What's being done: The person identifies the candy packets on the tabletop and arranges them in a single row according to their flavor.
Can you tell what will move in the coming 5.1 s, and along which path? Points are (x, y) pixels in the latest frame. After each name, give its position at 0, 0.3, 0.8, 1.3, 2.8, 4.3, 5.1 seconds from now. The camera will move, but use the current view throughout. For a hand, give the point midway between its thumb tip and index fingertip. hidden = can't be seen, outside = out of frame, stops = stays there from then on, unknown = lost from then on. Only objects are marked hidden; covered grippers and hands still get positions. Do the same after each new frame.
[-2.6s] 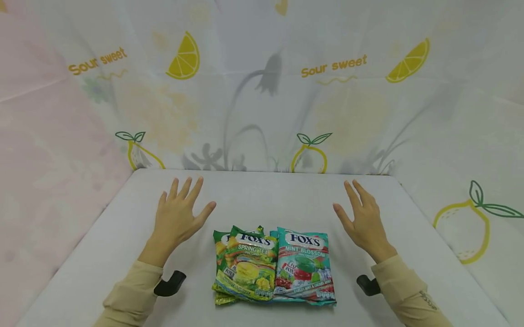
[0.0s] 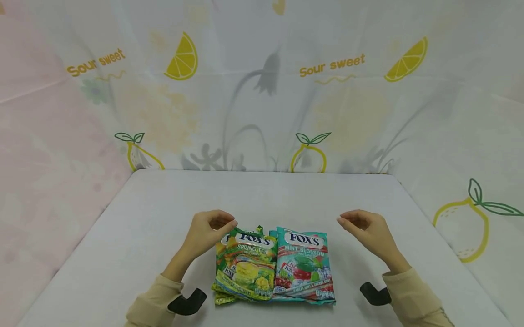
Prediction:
left hand: (231, 224) (237, 227) (244, 231) (253, 236) (271, 250) (278, 265) (278, 267)
right hand: (337, 221) (338, 224) (336, 229) (334, 233) (329, 245) (322, 265) (321, 272)

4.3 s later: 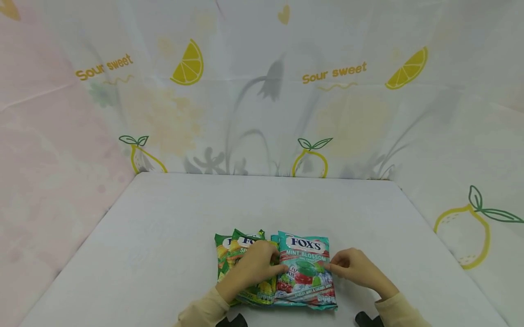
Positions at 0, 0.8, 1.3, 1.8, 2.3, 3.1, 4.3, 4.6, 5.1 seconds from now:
teal Fox's Mint Blossom candy packet: (305, 269) (306, 270) (306, 269) (307, 270) (308, 268) (309, 261) (297, 251) (294, 249) (290, 245)
left hand: (280, 269) (280, 271) (282, 269) (283, 264) (282, 267) (284, 259) (270, 247) (267, 245) (263, 241)
right hand: (323, 270) (323, 276) (322, 276) (322, 276) (325, 272) (329, 266) (318, 256) (315, 254) (311, 251)

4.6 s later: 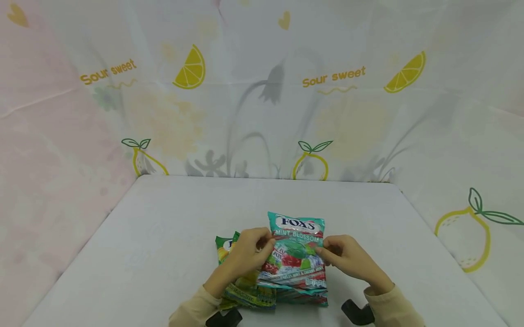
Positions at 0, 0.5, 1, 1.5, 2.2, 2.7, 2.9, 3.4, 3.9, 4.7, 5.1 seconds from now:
teal Fox's Mint Blossom candy packet: (295, 251) (290, 246) (285, 244) (279, 243) (271, 240) (267, 238) (265, 237) (261, 234) (254, 232) (246, 228) (244, 225)
left hand: (268, 247) (264, 242) (260, 239) (254, 236) (247, 234) (243, 232) (241, 231) (236, 228) (229, 225) (222, 220) (221, 218)
right hand: (316, 256) (312, 253) (306, 253) (299, 252) (293, 250) (289, 248) (287, 247) (282, 244) (275, 240) (267, 234) (264, 231)

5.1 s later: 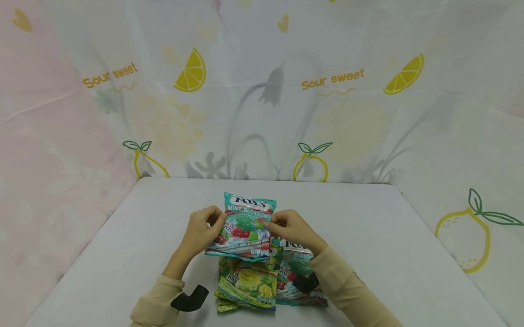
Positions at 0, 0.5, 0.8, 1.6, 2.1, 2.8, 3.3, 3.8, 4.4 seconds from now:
teal Fox's Mint Blossom candy packet: (244, 226) (243, 224) (240, 221) (235, 217) (232, 214) (226, 208) (219, 208) stops
left hand: (221, 219) (219, 217) (216, 215) (211, 211) (208, 209) (202, 203) (196, 203) stops
right hand: (264, 232) (260, 229) (258, 226) (251, 221) (247, 217) (241, 211) (234, 209) (232, 208) (230, 208)

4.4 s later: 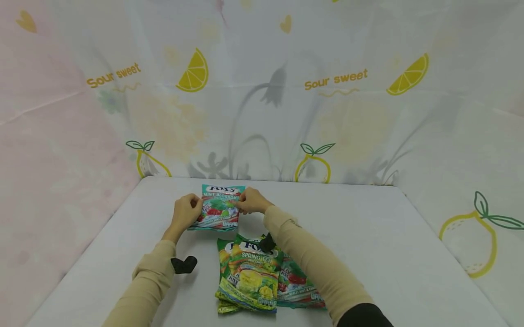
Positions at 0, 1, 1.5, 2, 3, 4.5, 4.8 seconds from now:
left hand: (196, 203) (194, 206) (194, 208) (193, 210) (192, 213) (202, 210) (206, 211)

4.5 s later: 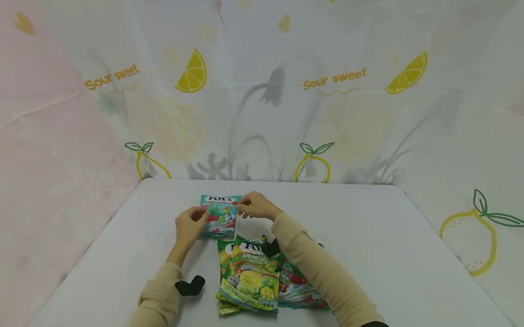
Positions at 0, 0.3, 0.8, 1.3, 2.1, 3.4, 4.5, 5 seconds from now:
left hand: (202, 211) (206, 212) (210, 215) (212, 219) (215, 222) (226, 227) (240, 233) (245, 237)
right hand: (232, 209) (232, 210) (232, 213) (233, 217) (237, 225) (255, 234) (271, 243) (278, 249)

